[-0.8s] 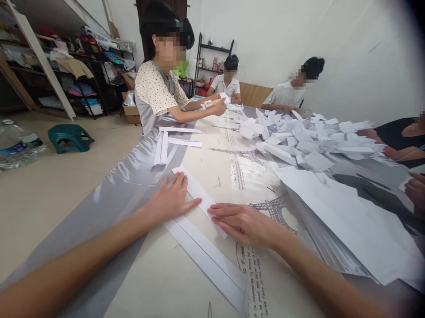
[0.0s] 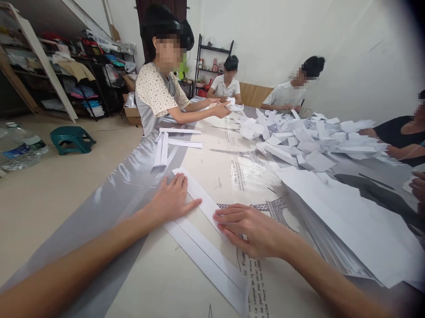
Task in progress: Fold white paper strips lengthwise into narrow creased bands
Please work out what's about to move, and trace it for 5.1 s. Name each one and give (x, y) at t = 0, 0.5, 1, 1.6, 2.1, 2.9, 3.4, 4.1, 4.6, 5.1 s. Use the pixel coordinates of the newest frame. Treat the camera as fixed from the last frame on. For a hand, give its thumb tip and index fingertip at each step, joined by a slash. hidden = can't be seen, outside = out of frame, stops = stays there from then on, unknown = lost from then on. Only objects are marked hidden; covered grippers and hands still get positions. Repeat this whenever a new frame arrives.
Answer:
white paper strip: (201, 199) (202, 199) (201, 199) (210, 211) (213, 213) (215, 215) (214, 213) (207, 202) (209, 205) (217, 221)
left hand: (199, 200)/(189, 180) (200, 200)/(188, 181) (200, 200)/(189, 180) (210, 210)/(199, 187) (214, 213)/(202, 189) (214, 213)/(203, 188) (210, 210)/(203, 185) (200, 199)/(196, 176) (203, 203)/(198, 181) (216, 221)/(206, 189)

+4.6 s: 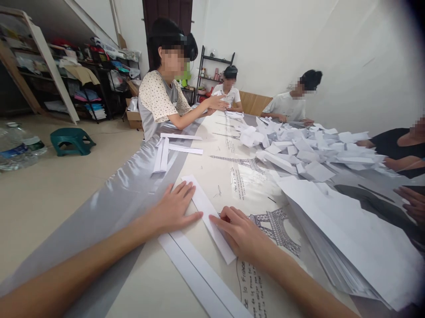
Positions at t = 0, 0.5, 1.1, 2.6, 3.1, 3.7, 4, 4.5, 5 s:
white paper strip: (208, 214) (216, 231) (218, 231) (212, 198) (211, 205) (213, 204) (213, 202) (212, 206) (212, 209)
left hand: (202, 212)/(197, 188) (215, 232)/(205, 197) (210, 216)/(202, 190) (182, 182)/(178, 187) (184, 190)/(186, 195) (191, 205)/(195, 204) (192, 199)/(192, 203) (193, 195)/(187, 203) (193, 196)/(189, 203)
right hand: (228, 226)/(210, 220) (230, 225)/(210, 215) (223, 224)/(209, 218) (246, 198)/(242, 202) (238, 212)/(232, 210) (234, 210)/(234, 219) (236, 206)/(237, 216) (235, 208)/(238, 218) (235, 214)/(238, 224)

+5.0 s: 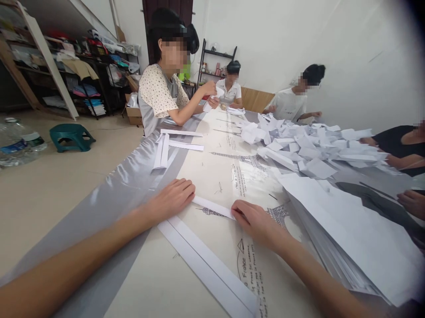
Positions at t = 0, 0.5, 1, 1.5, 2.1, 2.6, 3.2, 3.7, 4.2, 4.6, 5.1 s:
left hand: (194, 192)/(190, 199) (192, 192)/(192, 198) (195, 200)/(190, 205) (201, 202)/(192, 196) (201, 200)/(201, 202) (201, 199)/(201, 203) (195, 194)/(193, 197) (190, 189)/(187, 192) (191, 188)/(186, 190) (183, 186)/(180, 186) (183, 188)/(180, 188)
right hand: (236, 210)/(239, 221) (234, 209)/(230, 208) (234, 210)/(231, 215) (230, 218)/(225, 217) (230, 216)/(225, 211) (230, 215)/(224, 213) (233, 222)/(209, 215) stops

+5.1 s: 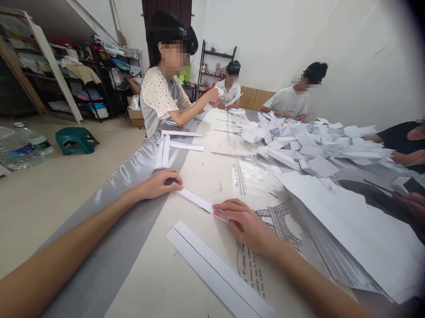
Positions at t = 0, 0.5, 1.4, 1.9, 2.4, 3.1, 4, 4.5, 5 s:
white paper strip: (206, 205) (206, 205) (206, 205) (207, 206) (208, 206) (207, 205) (213, 203) stops
left hand: (183, 187)/(180, 187) (182, 192)/(179, 188) (183, 186)/(178, 188) (183, 185)/(180, 186) (181, 196)/(186, 201) (189, 194)/(186, 197) (192, 199)/(193, 198) (194, 194)/(188, 200) (192, 194)/(186, 200)
right hand: (231, 218)/(212, 215) (233, 219)/(211, 216) (233, 219)/(211, 215) (232, 218)/(211, 216) (233, 218)/(211, 216) (230, 216)/(212, 218) (235, 211)/(232, 212) (234, 208)/(237, 217) (232, 210)/(237, 216)

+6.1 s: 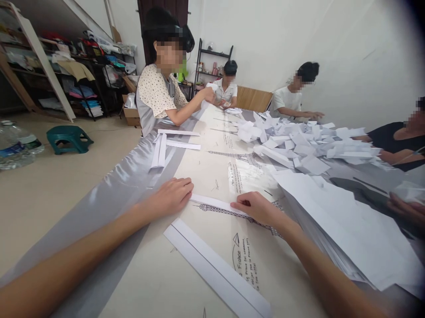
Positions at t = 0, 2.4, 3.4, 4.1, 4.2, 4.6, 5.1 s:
left hand: (190, 191)/(187, 198) (193, 207)/(197, 207) unknown
right hand: (231, 205)/(252, 206) (216, 218)/(206, 204) (213, 217)/(204, 204) (214, 218)/(203, 203) (214, 218)/(203, 202) (214, 218)/(205, 204) (223, 211)/(211, 207)

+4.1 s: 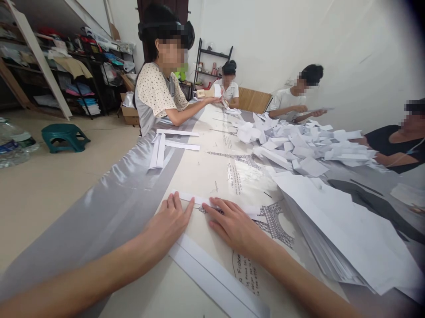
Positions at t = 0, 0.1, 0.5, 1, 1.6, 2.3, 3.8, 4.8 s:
white paper strip: (212, 203) (212, 203) (213, 204) (208, 202) (205, 200) (201, 200) stops
left hand: (177, 215)/(195, 202) (176, 216)/(197, 203) (168, 217)/(182, 204) (161, 209)/(170, 205) (201, 221)/(208, 205) (204, 223)/(209, 207) (217, 236)/(221, 208) (214, 236)/(217, 203)
right hand: (213, 220)/(202, 205) (213, 220)/(202, 205) (213, 221)/(204, 206) (222, 214)/(210, 209) (223, 213)/(212, 210) (230, 207)/(232, 211) (243, 226)/(224, 222) (225, 219)/(218, 213)

